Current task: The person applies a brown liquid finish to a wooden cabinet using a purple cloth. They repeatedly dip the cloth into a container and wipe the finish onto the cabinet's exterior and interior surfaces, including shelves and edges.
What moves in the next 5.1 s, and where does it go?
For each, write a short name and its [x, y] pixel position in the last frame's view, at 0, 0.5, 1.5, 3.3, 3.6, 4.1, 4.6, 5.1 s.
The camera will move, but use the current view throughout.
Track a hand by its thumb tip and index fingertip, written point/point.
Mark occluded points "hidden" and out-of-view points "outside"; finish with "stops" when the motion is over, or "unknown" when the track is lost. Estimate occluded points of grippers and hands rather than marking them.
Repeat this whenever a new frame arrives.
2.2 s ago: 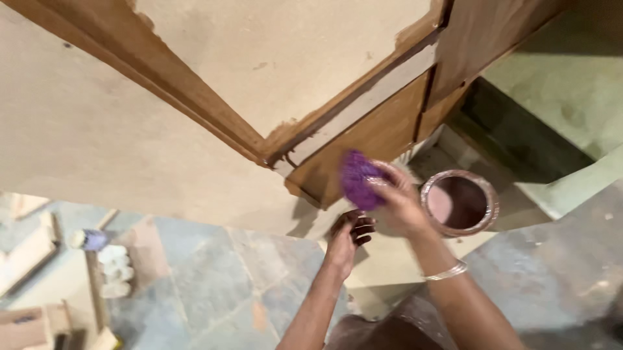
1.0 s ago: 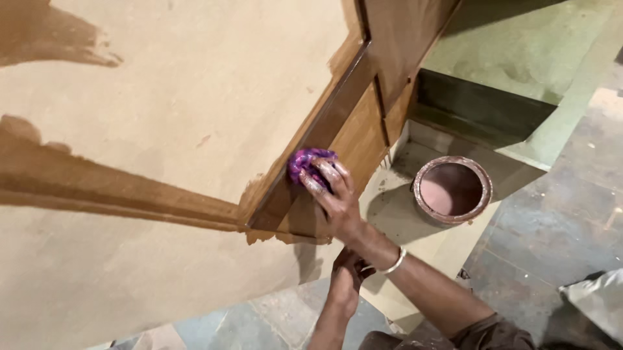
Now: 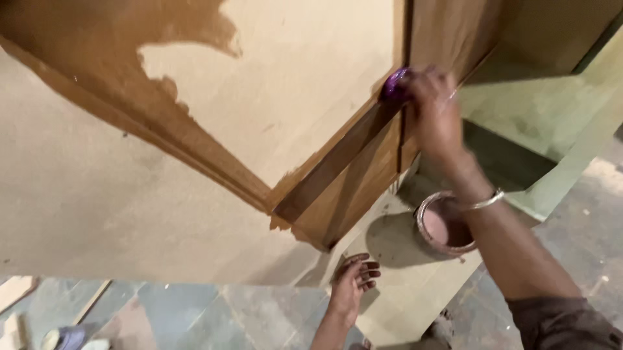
purple cloth: [397, 87] [392, 99] outside [326, 142] outside [351, 30] [356, 139] [483, 209]
round can of brown finish: [448, 225] [448, 225] [448, 225] [448, 225] [448, 225] [448, 225] [448, 225] [464, 214]
left hand: [357, 259]/[367, 255] [364, 257]/[373, 250] [341, 256]/[350, 248] [347, 248]/[355, 239] [360, 244]/[367, 236] [377, 241]/[383, 235] [397, 237]/[400, 229] [442, 241]/[421, 230]
right hand: [411, 102]/[398, 84] [401, 116]/[400, 85] outside [323, 142]/[307, 132] outside [350, 43]/[340, 21] [374, 151]/[360, 142] [491, 204]/[485, 198]

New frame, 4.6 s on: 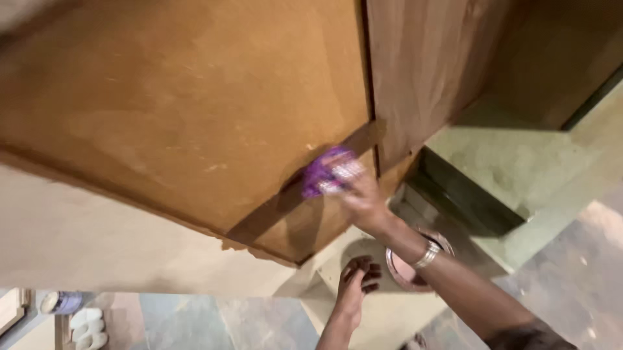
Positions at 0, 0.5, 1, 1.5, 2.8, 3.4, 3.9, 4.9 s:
purple cloth: [326, 170] [458, 250] [444, 256] [438, 275] [381, 230] [381, 275] [387, 228] [394, 268]
round can of brown finish: [417, 262] [428, 267] [419, 277] [369, 313] outside outside outside [382, 292]
left hand: [366, 265]/[371, 257] [416, 273]/[398, 258] [404, 287]/[391, 268] [358, 324]/[345, 308] outside outside outside [367, 305]/[355, 293]
right hand: [343, 184]/[327, 174] [466, 248]/[462, 240] [455, 269]/[452, 245] [439, 282]/[432, 272] [386, 248]/[382, 238] [395, 287]/[384, 271] [387, 247]/[383, 232] [406, 273]/[396, 260]

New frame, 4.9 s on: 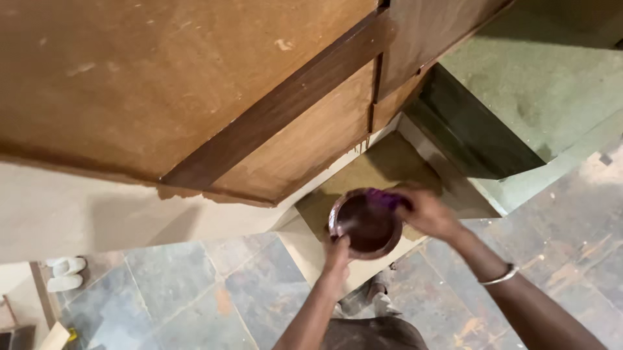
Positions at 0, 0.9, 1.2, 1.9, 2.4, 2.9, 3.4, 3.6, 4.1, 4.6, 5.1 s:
purple cloth: [386, 200] [405, 231] [413, 251] hidden hidden hidden hidden hidden hidden hidden hidden
round can of brown finish: [366, 224] [363, 235] [358, 259] outside stops
left hand: [348, 237]/[335, 224] [327, 219]/[349, 221] [323, 228]/[318, 220] [207, 226]/[262, 192] [93, 241]/[176, 193] [40, 289]/[143, 244] [85, 284]/[159, 259] [128, 256]/[211, 237] [127, 249]/[197, 224] [157, 196]/[207, 186] [181, 174]/[250, 161]
right hand: [400, 206]/[389, 190] [397, 220]/[405, 217] [408, 232]/[405, 216] unknown

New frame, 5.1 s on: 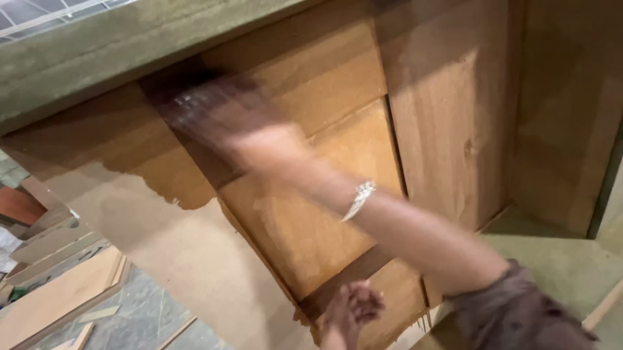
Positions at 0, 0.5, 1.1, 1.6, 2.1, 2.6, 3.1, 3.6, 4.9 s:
purple cloth: [190, 100] [395, 42] [427, 122] outside outside outside hidden hidden outside
left hand: [339, 290]/[363, 290] [328, 318]/[346, 312] outside/[365, 349] outside outside outside outside outside outside
right hand: [237, 134]/[189, 112] [392, 86]/[402, 58] [426, 132]/[420, 114] outside outside outside outside outside outside

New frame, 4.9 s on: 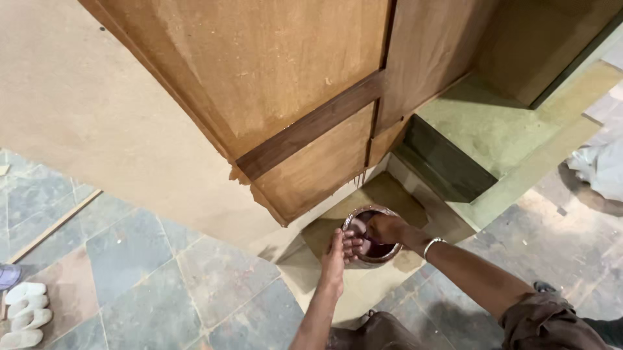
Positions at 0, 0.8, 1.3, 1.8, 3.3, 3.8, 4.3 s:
purple cloth: [364, 231] [365, 231] [366, 234] [371, 232] [391, 228] [370, 229] [368, 232]
right hand: [370, 234]/[371, 235] [368, 237]/[364, 229] [362, 235]/[370, 235] [366, 234]/[364, 224] [395, 221]/[392, 219] [369, 228]/[372, 225] [367, 237]/[363, 238]

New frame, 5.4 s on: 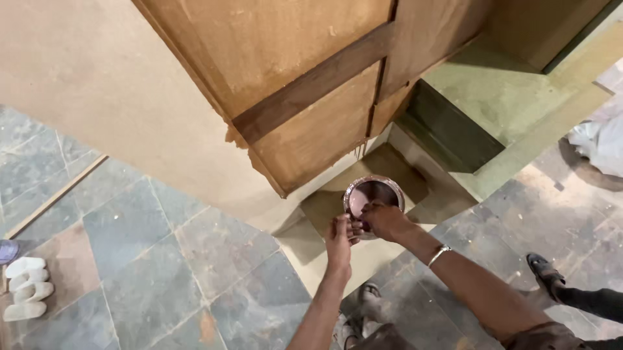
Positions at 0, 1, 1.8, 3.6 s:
purple cloth: [367, 220] [402, 211] [394, 204] hidden
left hand: [345, 217]/[352, 221] [361, 224]/[371, 221] [361, 223]/[368, 223] outside
right hand: [372, 226]/[363, 217] [400, 205]/[394, 194] [398, 196]/[393, 194] unknown

